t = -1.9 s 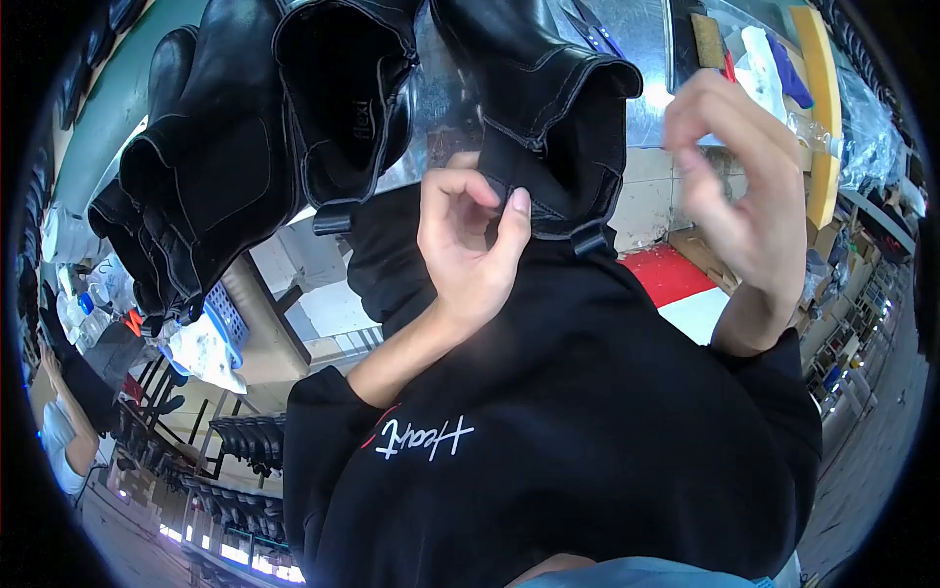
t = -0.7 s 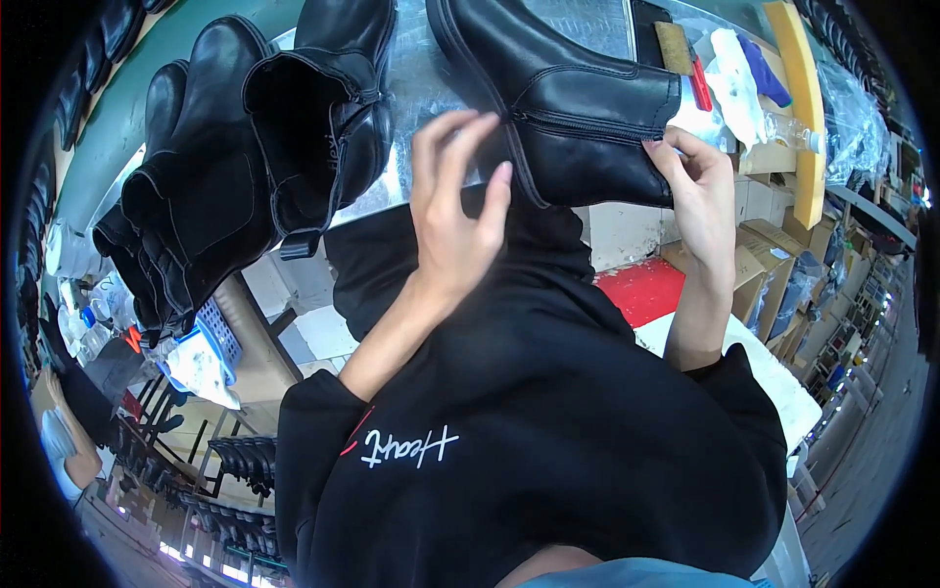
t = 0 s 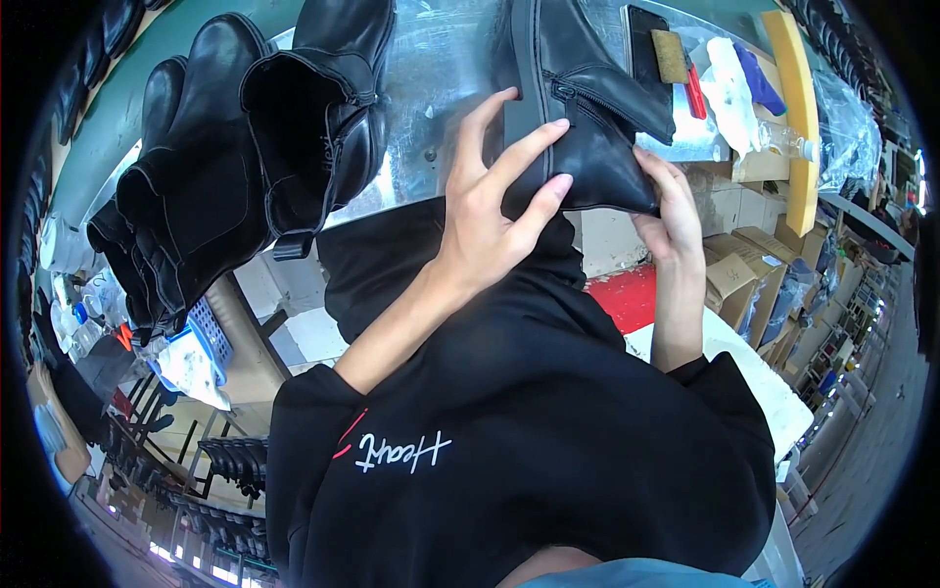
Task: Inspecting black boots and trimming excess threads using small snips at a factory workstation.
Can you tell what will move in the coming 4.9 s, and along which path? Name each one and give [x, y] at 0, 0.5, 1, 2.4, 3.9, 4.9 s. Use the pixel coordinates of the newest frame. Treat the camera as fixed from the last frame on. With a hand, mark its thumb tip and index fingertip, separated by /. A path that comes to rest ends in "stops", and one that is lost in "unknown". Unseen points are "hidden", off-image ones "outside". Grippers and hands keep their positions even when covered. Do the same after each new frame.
black ankle boot with side zipper: [576, 115] [558, 108] [678, 106] [745, 71] [449, 117] [449, 117]
black ankle boot with side zipper: [320, 125] [320, 125] [320, 125] [320, 125] [320, 125] [303, 102]
purple-handled thread snips: hidden hidden hidden hidden [625, 76] [470, 68]
left hand: [559, 182]/[564, 131] [516, 145]/[485, 115] [593, 178]/[519, 81] [623, 157]/[562, 36] [251, 264]/[236, 156] [351, 139]/[336, 133]
right hand: [641, 147]/[634, 154] [627, 161]/[627, 190] [578, 51]/[588, 29] [608, 96]/[623, 79] [613, 74]/[608, 68] [416, 112]/[421, 55]

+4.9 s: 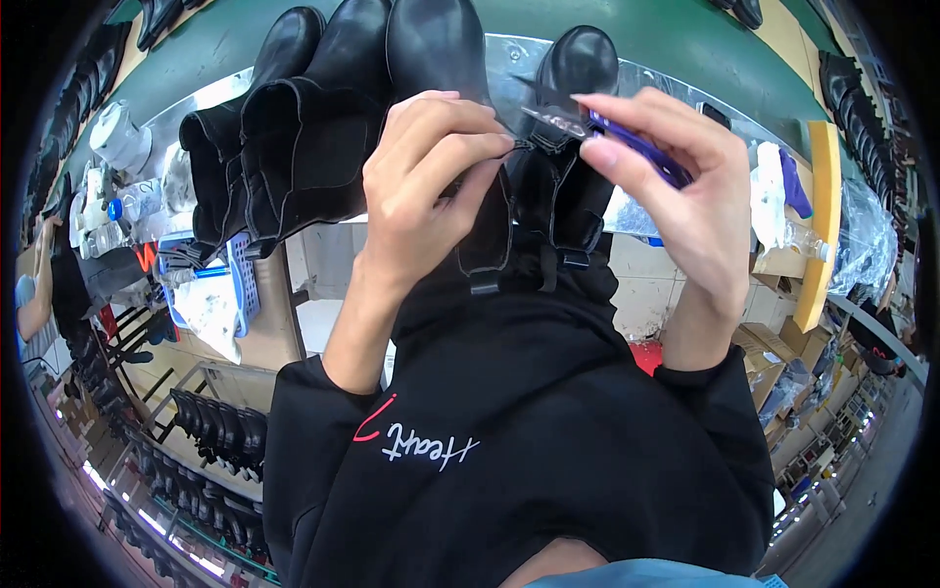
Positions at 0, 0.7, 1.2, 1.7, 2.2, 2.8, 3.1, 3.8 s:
black ankle boot with side zipper: [448, 103] [466, 132] stops
purple-handled thread snips: [609, 132] [623, 172] [616, 169] [614, 170] [609, 171] [612, 173] [613, 173] [616, 181]
left hand: [501, 150]/[503, 142] [507, 146]/[495, 157] [512, 148]/[497, 160] [513, 150]/[505, 157] [510, 147]/[499, 158] stops
right hand: [586, 153]/[590, 112] [609, 182]/[612, 161] [608, 180]/[610, 159] [603, 185]/[608, 163] [596, 184]/[600, 165] [600, 189]/[606, 166] [602, 190]/[608, 170] [603, 196]/[611, 175]

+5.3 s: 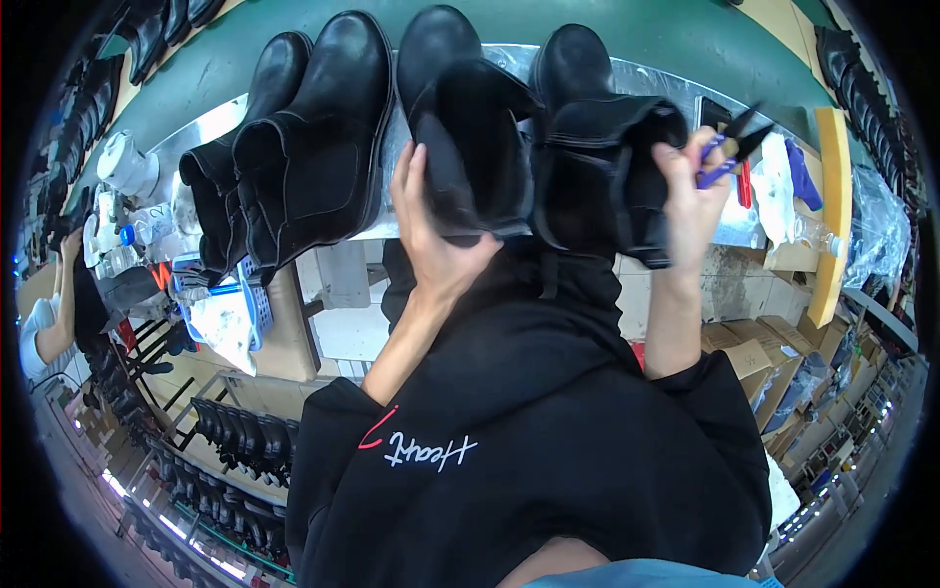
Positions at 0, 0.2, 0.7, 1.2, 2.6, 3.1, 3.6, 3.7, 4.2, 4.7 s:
black ankle boot with side zipper: [599, 154] [640, 147] [641, 167] [641, 167] [641, 167] [638, 147] [607, 130] [609, 138] stops
black ankle boot with side zipper: [463, 129] [390, 127] [372, 110] [312, 121] [324, 154] [517, 146] [520, 122] stops
purple-handled thread snips: [730, 147] [753, 157] [823, 268] [504, 113] [901, 210] [709, 197] [680, 172] [673, 148] [654, 111] [654, 111]
left hand: [484, 216]/[422, 149] [376, 216]/[374, 172] [273, 230]/[405, 147] [297, 213]/[380, 136] [360, 282]/[353, 179] [537, 244]/[477, 181] [511, 221]/[467, 151] [475, 199]/[446, 151] [461, 155]/[452, 150] [470, 139]/[458, 139]
right hand: [657, 142]/[692, 169] [689, 149]/[717, 177] [790, 212]/[776, 249] [516, 116]/[545, 91] [789, 82]/[803, 170] [685, 181]/[675, 190] [650, 164]/[657, 188] [660, 161]/[667, 172] [661, 158]/[686, 117] [651, 179]/[646, 150]

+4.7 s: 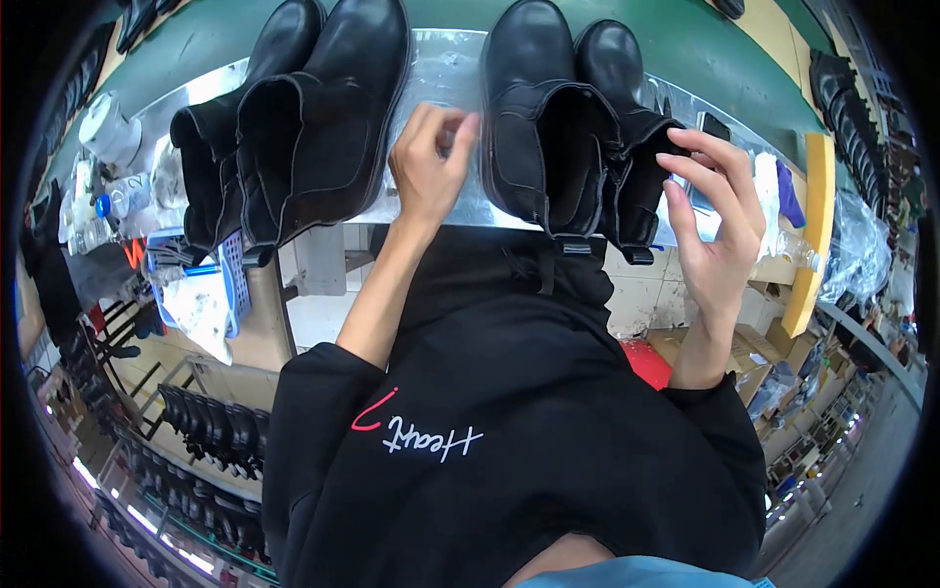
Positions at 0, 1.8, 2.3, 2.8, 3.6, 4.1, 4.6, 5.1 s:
black ankle boot with side zipper: [543, 125] [522, 187] [523, 166] [519, 169] [519, 171] [507, 153] [510, 133] [498, 137]
left hand: [480, 130]/[466, 129] [502, 151]/[516, 155] [527, 176]/[526, 165] [522, 172]/[516, 170] [584, 24]/[578, 50] [482, 117]/[469, 79] [464, 189]/[464, 125] [516, 235]/[464, 146]
right hand: [665, 186]/[666, 159] [585, 244]/[571, 208] [588, 240]/[574, 206] [579, 239]/[566, 209] [594, 238]/[585, 214] [577, 227]/[561, 210] [504, 258]/[496, 199] [595, 260]/[598, 223]

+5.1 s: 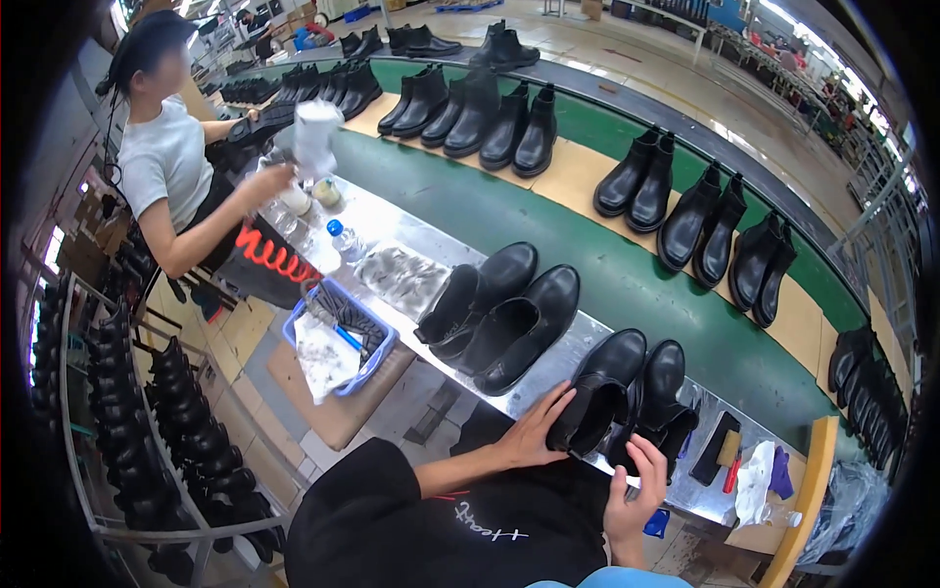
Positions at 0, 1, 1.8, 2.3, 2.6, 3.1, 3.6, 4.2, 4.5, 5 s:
black ankle boot with side zipper: [658, 409] [658, 409] [651, 395] [677, 365] [753, 291] [820, 310] [825, 316] [816, 328] stops
black ankle boot with side zipper: [596, 394] [607, 389] [598, 392] [674, 319] [759, 340] [838, 331] [845, 325] [831, 344] stops
left hand: [573, 459]/[576, 391] [590, 439]/[590, 371] [589, 437]/[596, 375] [592, 398]/[579, 361] [660, 373]/[649, 373] [657, 378]/[647, 378] [635, 401]/[629, 392] [615, 403]/[606, 394] [589, 419]/[591, 402] [620, 412]/[619, 400]
right hand: [623, 470]/[632, 448] [620, 445]/[626, 436] [627, 428]/[624, 424] [728, 357]/[723, 338] [813, 268]/[820, 268] [857, 278]/[865, 277] [853, 300]/[858, 296] [839, 319]/[846, 322] [867, 332]/[873, 329] [862, 367]/[869, 362]

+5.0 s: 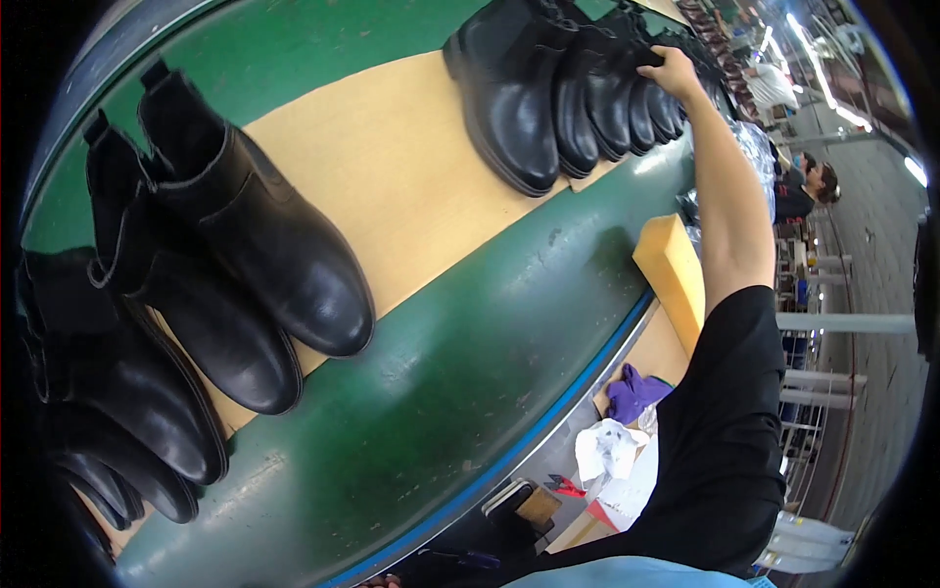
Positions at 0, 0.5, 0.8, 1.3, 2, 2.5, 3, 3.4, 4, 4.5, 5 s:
pair of black ankle boots: [623, 91] [803, 155] outside outside outside outside stops
left hand: [399, 583]/[386, 585] [377, 557]/[370, 570] [364, 563]/[352, 563] outside outside outside stops
right hand: [645, 65]/[653, 51] [782, 85]/[784, 55] [821, 473]/[843, 469] outside [448, 555]/[447, 556] [456, 547]/[458, 543] [454, 546]/[454, 539] stops

